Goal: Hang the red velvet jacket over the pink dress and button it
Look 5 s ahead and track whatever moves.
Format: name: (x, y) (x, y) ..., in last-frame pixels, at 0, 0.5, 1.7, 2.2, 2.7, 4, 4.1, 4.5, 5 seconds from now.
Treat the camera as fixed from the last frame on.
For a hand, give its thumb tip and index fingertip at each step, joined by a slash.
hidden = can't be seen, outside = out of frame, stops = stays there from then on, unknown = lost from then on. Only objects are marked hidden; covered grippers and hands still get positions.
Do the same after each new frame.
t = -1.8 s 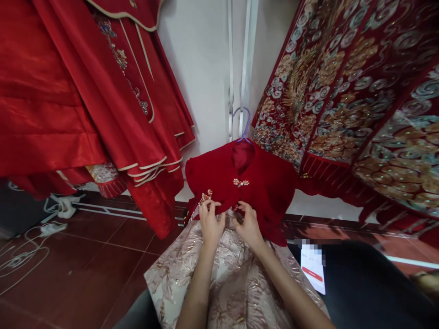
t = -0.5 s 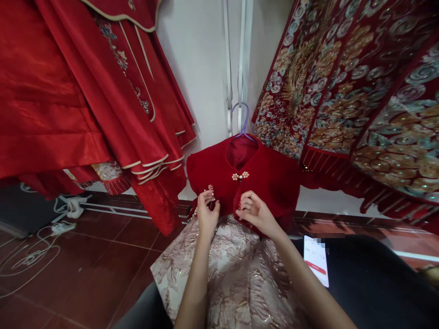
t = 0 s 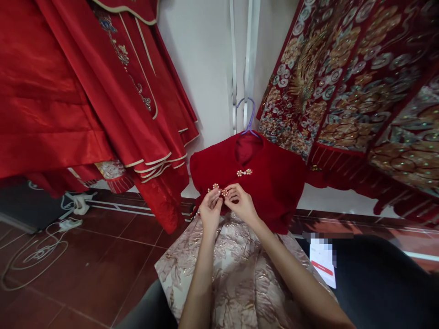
left hand: (222, 198)/(218, 189) (223, 195)/(220, 189) (218, 216)/(218, 206) (217, 213)/(217, 212) (238, 223)/(240, 225) (233, 218)/(235, 215) (236, 220)/(235, 215) (237, 223)/(236, 217) (209, 219)/(207, 216)
right hand: (226, 199)/(227, 191) (226, 197)/(224, 191) (246, 216)/(242, 211) (241, 220)/(243, 217) (257, 211)/(255, 207) (239, 216)/(239, 214) (239, 216)/(239, 214) (239, 216)/(239, 215) (250, 208)/(248, 208)

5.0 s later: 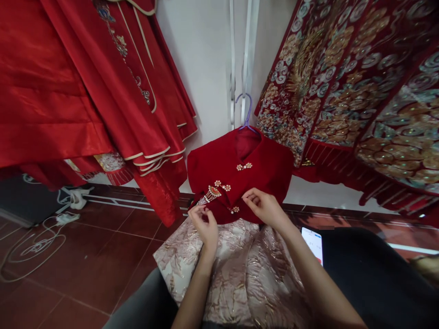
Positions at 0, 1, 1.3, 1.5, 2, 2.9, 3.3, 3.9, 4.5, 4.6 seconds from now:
red velvet jacket: (241, 176) (240, 175) (240, 174) (240, 174) (238, 175) (243, 179) (241, 181) (238, 182) (244, 155) (246, 153)
left hand: (206, 210)/(204, 208) (234, 215)/(232, 211) (233, 213)/(231, 212) (233, 213)/(231, 212) (223, 188)/(221, 185) (243, 171)/(242, 166) (247, 170)/(248, 169) (220, 164)/(228, 143) (206, 156)/(206, 142) (208, 155)/(210, 142)
right hand: (245, 200)/(244, 200) (237, 211)/(237, 208) (238, 211)/(237, 209) (238, 212)/(236, 210) (245, 218)/(244, 215) (251, 225)/(249, 223) (252, 221)/(248, 221) (250, 159)/(267, 136) (288, 156)/(286, 149) (297, 150)/(290, 147)

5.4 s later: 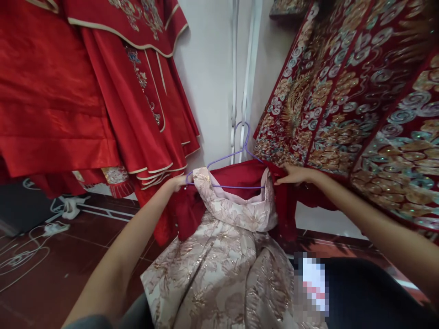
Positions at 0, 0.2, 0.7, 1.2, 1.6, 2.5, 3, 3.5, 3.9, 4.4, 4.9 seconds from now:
red velvet jacket: (240, 177) (238, 181) (244, 194) (233, 216) (213, 254) (220, 253) stops
pink brocade dress: (232, 256) (232, 256) (232, 256) (236, 261) (243, 265) (260, 273) (263, 283) (270, 285) (268, 283) (268, 286) (265, 275)
left hand: (199, 183)/(198, 184) (194, 203)/(197, 200) (194, 200)/(199, 197) unknown

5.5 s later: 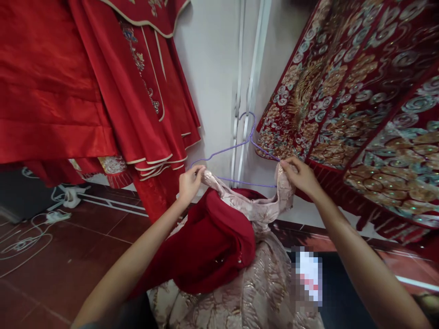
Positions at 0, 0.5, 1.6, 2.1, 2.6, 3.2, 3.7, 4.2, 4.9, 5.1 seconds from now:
red velvet jacket: (209, 245) (209, 245) (209, 245) (209, 245) (209, 245) (209, 247) (191, 196) (238, 173) (249, 165) (252, 166)
pink brocade dress: (261, 263) (258, 264) (258, 271) (259, 266) (261, 267) (236, 254) stops
left hand: (204, 170)/(206, 169) (191, 174)/(194, 173) (191, 176)/(193, 175) (205, 157)/(207, 156) (226, 192)/(218, 179) (210, 204)/(211, 206) (223, 156)/(222, 157) (248, 143)/(242, 152) (220, 148)/(226, 146) (215, 144)/(222, 140)
right hand: (283, 163)/(283, 166) (286, 162)/(286, 165) (286, 161)/(286, 164) (280, 163)/(281, 168) (287, 167)/(290, 152) (274, 155)/(272, 154) (269, 154)/(265, 161) (253, 163)/(248, 166) (258, 153)/(260, 149) (270, 150)/(273, 147)

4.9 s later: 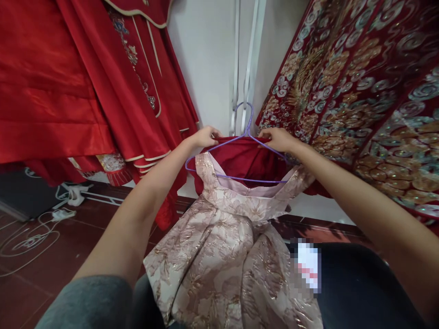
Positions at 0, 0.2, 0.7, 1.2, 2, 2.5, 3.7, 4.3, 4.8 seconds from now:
left hand: (218, 143)/(224, 141) (214, 139)/(220, 135) (211, 150)/(211, 143) (207, 152)/(201, 151) (207, 153)/(204, 159) (212, 157)/(208, 162) (211, 155)/(208, 159) (208, 158)/(200, 152) (207, 160)/(200, 162)
right hand: (257, 147)/(259, 143) (269, 144)/(272, 141) (289, 144)/(294, 139) (301, 148)/(293, 147) (304, 152)/(293, 149) (308, 156)/(308, 162) (309, 161)/(311, 169) (284, 153)/(284, 153) (320, 169)/(311, 156)

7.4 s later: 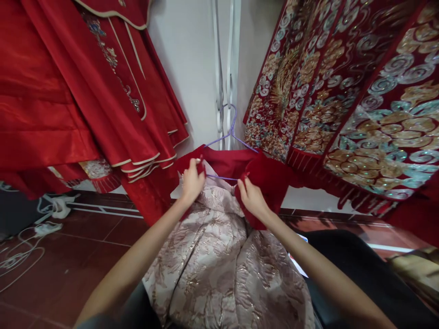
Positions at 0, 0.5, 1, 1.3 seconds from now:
red velvet jacket: (244, 172) (233, 164) (237, 177) (235, 177)
left hand: (200, 168)/(201, 164) (202, 183)/(202, 180) (226, 181)/(228, 178) (225, 182)/(225, 180)
right hand: (241, 181)/(240, 186) (253, 184)/(262, 174) (233, 183)/(233, 178) (235, 183)/(234, 177)

